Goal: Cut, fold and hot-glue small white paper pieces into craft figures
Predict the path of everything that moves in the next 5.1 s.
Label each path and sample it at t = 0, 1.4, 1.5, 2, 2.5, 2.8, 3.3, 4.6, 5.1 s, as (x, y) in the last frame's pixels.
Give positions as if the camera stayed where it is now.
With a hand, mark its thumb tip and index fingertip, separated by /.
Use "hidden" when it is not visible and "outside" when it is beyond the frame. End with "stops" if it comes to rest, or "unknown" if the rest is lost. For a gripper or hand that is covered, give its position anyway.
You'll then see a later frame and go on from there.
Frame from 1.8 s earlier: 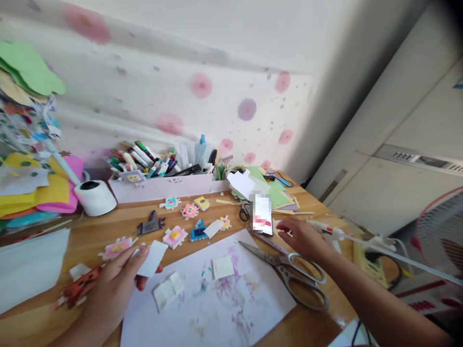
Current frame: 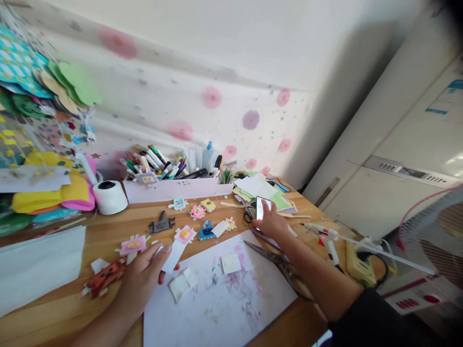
smartphone: (263, 209) (271, 202) (274, 205) stops
white paper card: (174, 255) (176, 258) (177, 259) (221, 277) (206, 288) (206, 294) (211, 302) (227, 327) (229, 336)
slim metal craft knife: hidden hidden hidden (251, 255) (224, 284) (224, 286) (232, 296) hidden hidden
left hand: (172, 245)/(171, 262) (175, 250)/(172, 262) (176, 252)/(174, 260) (218, 269)/(217, 279) (210, 284)/(208, 297) (211, 286)/(208, 299) (216, 292)/(209, 309) (231, 323)/(224, 338) (233, 328)/(226, 344)
right hand: (255, 221)/(264, 201) (282, 232)/(274, 218) (286, 239)/(278, 222) (263, 273)/(251, 268) (261, 311)/(232, 284) (264, 324)/(235, 290) (271, 333)/(243, 301) (236, 309)/(239, 318) (234, 306)/(237, 322)

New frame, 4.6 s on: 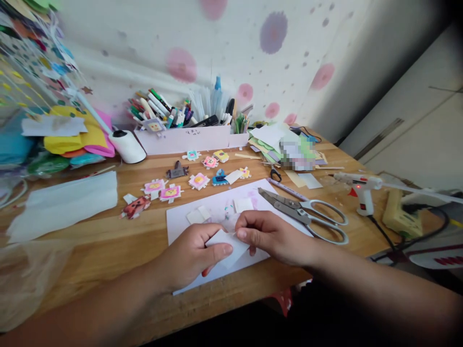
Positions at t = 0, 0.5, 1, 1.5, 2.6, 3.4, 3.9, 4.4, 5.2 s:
white paper card: (227, 247) (230, 254) (176, 183) (150, 169) stops
small white paper square: (244, 204) (244, 204) (244, 204) (244, 204) (244, 204) (242, 206) (242, 206) (244, 215) (243, 213)
thin white paper strip: hidden hidden (264, 205) (259, 210) (229, 250) (205, 226) (193, 214) hidden hidden
left hand: (234, 245)/(227, 255) (233, 248)/(228, 259) (180, 185)/(171, 194) (181, 184)/(176, 173) (232, 257)/(230, 261) (196, 213)/(195, 217) (195, 214)/(191, 215) (196, 217)/(189, 217) (198, 221)/(193, 220)
right hand: (235, 233)/(241, 242) (233, 230)/(239, 245) (264, 192)/(264, 204) (257, 212)/(264, 216) (258, 210)/(251, 203) (251, 209)/(243, 204) (245, 212)/(241, 203) (249, 217)/(245, 208) (245, 219)/(239, 207)

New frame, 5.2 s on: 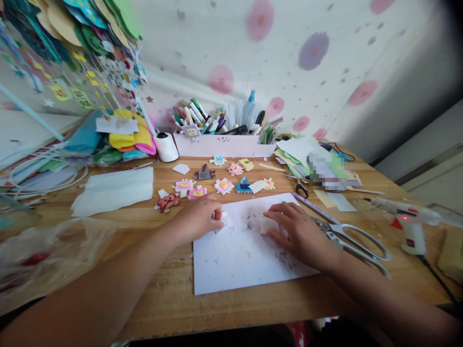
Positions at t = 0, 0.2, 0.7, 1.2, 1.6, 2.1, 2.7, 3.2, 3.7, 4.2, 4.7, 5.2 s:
folded white paper piece: (225, 223) (225, 223) (225, 223) (224, 225) (285, 230) (277, 219) (276, 209) (280, 213) (284, 215) (282, 215) (280, 216) (305, 246)
small white paper square: (268, 225) (268, 229) hidden hidden hidden hidden (282, 230) stops
white hot glue gun with red trigger: (409, 219) (409, 219) (409, 219) (409, 219) (410, 218) (413, 216) outside (370, 268) (363, 271) (351, 277) (368, 250) (326, 214)
left hand: (222, 224)/(218, 222) (228, 225)/(222, 224) (213, 204)/(208, 208) (215, 201)/(213, 203) (285, 242)/(281, 233) (279, 223)/(274, 225) (276, 214)/(272, 215) (284, 221)/(275, 221) (282, 225)/(278, 224) (280, 224)/(275, 228) (282, 226)/(274, 223) (301, 253)/(295, 252)
right hand: (270, 231)/(264, 217) (265, 234)/(256, 221) (249, 225)/(239, 222) (237, 216)/(234, 219) (303, 232)/(297, 234) (441, 231)/(430, 231) (415, 223)/(404, 218) (344, 267)/(354, 281) (347, 268)/(356, 285) (351, 262)/(346, 271) (335, 257)/(327, 239) (309, 233)/(311, 223)

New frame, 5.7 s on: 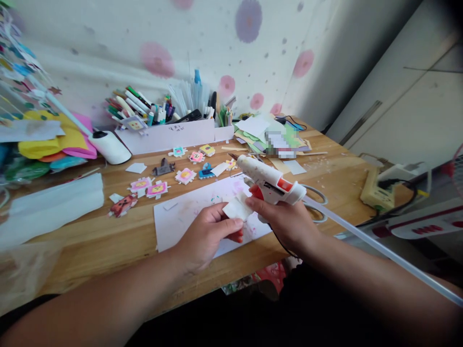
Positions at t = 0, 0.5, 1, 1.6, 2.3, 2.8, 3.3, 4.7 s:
folded white paper piece: (237, 209) (236, 210) (237, 207) (237, 204) (228, 195) (228, 196) (230, 199) (231, 204)
white hot glue gun with red trigger: (269, 181) (267, 182) (269, 182) (271, 184) (297, 220) (294, 214) (292, 226) (302, 230)
left hand: (247, 221)/(244, 222) (244, 217)/(245, 216) (243, 215)/(243, 214) (237, 206)/(232, 215) (226, 198)/(228, 201) (224, 201)/(230, 197) (224, 203)/(231, 198) (226, 207)/(236, 202)
right hand: (246, 199)/(251, 193) (245, 199)/(250, 194) (246, 199)/(250, 195) (247, 198)/(250, 194) (273, 230)/(276, 231) (274, 231)/(269, 222) (276, 230)/(280, 237) (277, 236)/(276, 239)

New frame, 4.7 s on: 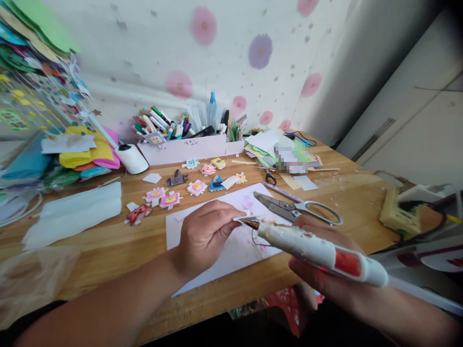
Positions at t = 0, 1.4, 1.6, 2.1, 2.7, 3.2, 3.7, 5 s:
folded white paper piece: (245, 220) (252, 233) (251, 233) (249, 239) (256, 236) (267, 229) (274, 226) (244, 226)
white hot glue gun with red trigger: (318, 253) (290, 205) (290, 204) (281, 207) (293, 208) (307, 203) (319, 201) (291, 218)
left hand: (240, 222)/(250, 218) (245, 223)/(247, 233) (244, 223)/(244, 234) (247, 221)/(246, 223) (216, 193)/(215, 200) (234, 204)/(234, 203) (266, 256)/(240, 261) (248, 220)/(247, 230)
right hand: (292, 257)/(291, 260) (262, 221)/(262, 226) (260, 220)/(260, 227) (258, 226)/(259, 232) (266, 226)/(268, 229) (278, 222)/(278, 223) (286, 217)/(286, 218) (262, 231)/(266, 220)

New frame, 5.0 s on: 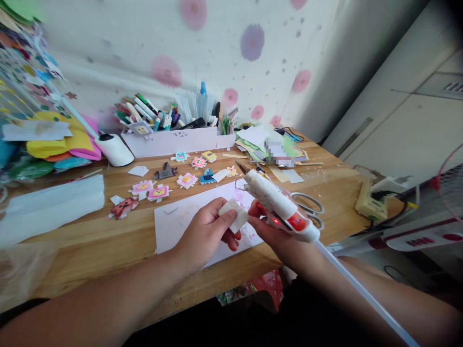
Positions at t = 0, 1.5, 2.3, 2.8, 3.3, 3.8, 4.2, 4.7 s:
folded white paper piece: (234, 215) (238, 220) (219, 191) (221, 193) (225, 194) (224, 201) (223, 199) (222, 193)
white hot glue gun with red trigger: (279, 205) hidden (301, 219) (299, 223) (286, 231) (279, 234) (280, 236) (291, 234)
left hand: (238, 209)/(237, 218) (241, 225)/(247, 216) (221, 206)/(229, 205) (222, 206)/(230, 207) (221, 207)/(230, 210) (220, 208)/(227, 203) (221, 206)/(223, 198) (219, 204)/(220, 195)

